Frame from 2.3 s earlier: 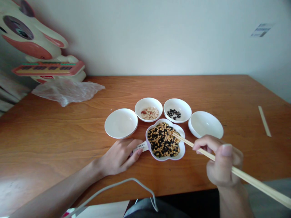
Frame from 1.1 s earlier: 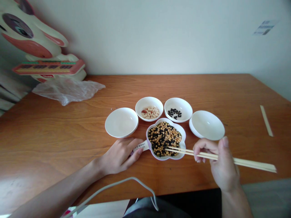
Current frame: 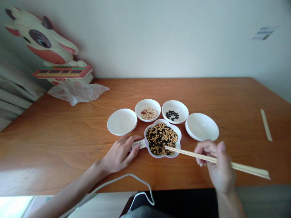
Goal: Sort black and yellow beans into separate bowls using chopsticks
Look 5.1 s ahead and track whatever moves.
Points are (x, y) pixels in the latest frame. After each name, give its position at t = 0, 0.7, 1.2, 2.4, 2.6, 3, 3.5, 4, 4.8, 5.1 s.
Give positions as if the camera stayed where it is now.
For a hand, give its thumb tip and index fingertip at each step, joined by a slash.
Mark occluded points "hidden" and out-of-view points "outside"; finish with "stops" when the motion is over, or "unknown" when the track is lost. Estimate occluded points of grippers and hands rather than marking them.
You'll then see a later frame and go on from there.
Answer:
pair of wooden chopsticks: (216, 161) (221, 164) (223, 148) (210, 123) (207, 123) (203, 122) (198, 125) (197, 128) (193, 126) (194, 126)
left hand: (138, 147)/(142, 140) (138, 151)/(139, 146) stops
right hand: (221, 144)/(196, 155) (218, 149)/(204, 158) (207, 142)/(203, 144) (186, 124)/(193, 140) unknown

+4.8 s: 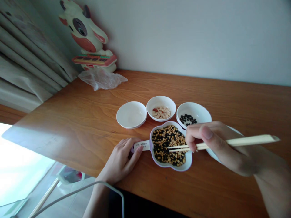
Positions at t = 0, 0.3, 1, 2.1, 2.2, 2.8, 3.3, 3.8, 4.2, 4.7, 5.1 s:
pair of wooden chopsticks: (221, 144) (225, 145) (223, 143) (248, 121) (250, 117) (242, 146) (219, 148) (218, 149) (219, 147) (248, 131) (258, 118)
right hand: (201, 133)/(198, 155) (203, 133)/(202, 154) (207, 131)/(201, 153) outside/(249, 124) outside/(250, 120) (225, 130)/(211, 157) (201, 136)/(199, 159) (200, 135)/(198, 158) (199, 134)/(198, 158) outside/(244, 136) outside/(256, 122)

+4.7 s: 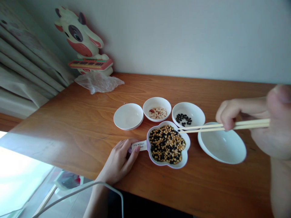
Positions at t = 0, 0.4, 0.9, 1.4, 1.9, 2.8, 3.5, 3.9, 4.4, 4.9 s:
pair of wooden chopsticks: (232, 126) (241, 114) (230, 135) (218, 142) (216, 141) (251, 117) (283, 107) (277, 110) (237, 125) (208, 145)
left hand: (138, 149)/(140, 145) (138, 148)/(140, 145) (138, 148)/(139, 144) (138, 148)/(139, 145) (139, 148)/(140, 145) (138, 149)/(140, 144) (139, 148)/(140, 146) (139, 146)/(141, 147) (138, 146)/(141, 147) (138, 146)/(138, 151)
right hand: (274, 89)/(230, 131) (286, 82)/(239, 118) (208, 121)/(212, 151) (194, 128)/(202, 154) (194, 131)/(201, 155) (277, 82)/(240, 122) (271, 85)/(242, 115) (265, 86)/(238, 115) (274, 101)/(225, 135) (189, 138)/(188, 152)

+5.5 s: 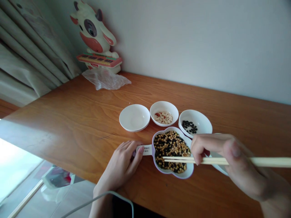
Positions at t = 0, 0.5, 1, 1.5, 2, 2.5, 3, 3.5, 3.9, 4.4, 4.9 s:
pair of wooden chopsticks: (225, 161) (210, 162) (214, 160) (215, 162) (266, 144) (288, 138) (227, 162) (226, 163) (229, 161) (226, 160) (229, 158)
right hand: (233, 148)/(203, 168) (200, 148)/(189, 169) (202, 143)/(190, 171) (198, 146)/(191, 173) outside/(240, 148) (284, 109)/(239, 137) (209, 145)/(203, 169) (203, 145)/(202, 167) (206, 145)/(204, 167) (208, 145)/(201, 165) (210, 139)/(204, 165)

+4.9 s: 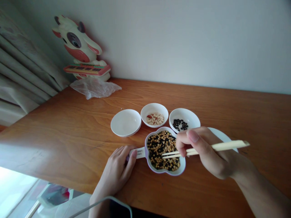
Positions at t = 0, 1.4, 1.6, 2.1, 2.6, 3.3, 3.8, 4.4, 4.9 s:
pair of wooden chopsticks: (205, 150) (223, 144) (236, 132) (248, 100) (205, 124) (182, 135) (182, 138) (172, 138) (184, 131)
black bean: hidden (167, 152) (178, 135) hidden hidden hidden hidden hidden hidden
right hand: (186, 135)/(188, 160) (206, 126)/(198, 155) (256, 103)/(219, 138) (230, 78)/(212, 112) (179, 114)/(180, 138) (161, 130)/(175, 149) (161, 126)/(171, 153) (152, 130)/(164, 150) (165, 117)/(172, 145)

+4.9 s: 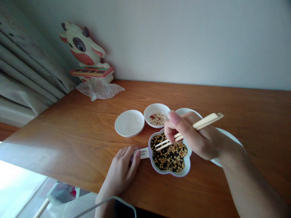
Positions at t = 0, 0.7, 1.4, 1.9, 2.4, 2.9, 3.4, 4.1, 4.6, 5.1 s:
pair of wooden chopsticks: (188, 131) (251, 107) (205, 128) (198, 132) (195, 130) (194, 127) (208, 123) (202, 128) (195, 138) (207, 129)
black bean: (157, 148) (193, 123) hidden hidden hidden hidden hidden hidden hidden hidden
right hand: (169, 117)/(177, 145) (228, 88)/(219, 117) (186, 117)/(196, 137) (181, 120)/(194, 141) (179, 117)/(194, 138) (178, 113)/(191, 134) (190, 109)/(200, 136) (187, 113)/(193, 139) (176, 128)/(188, 149) (185, 118)/(191, 140)

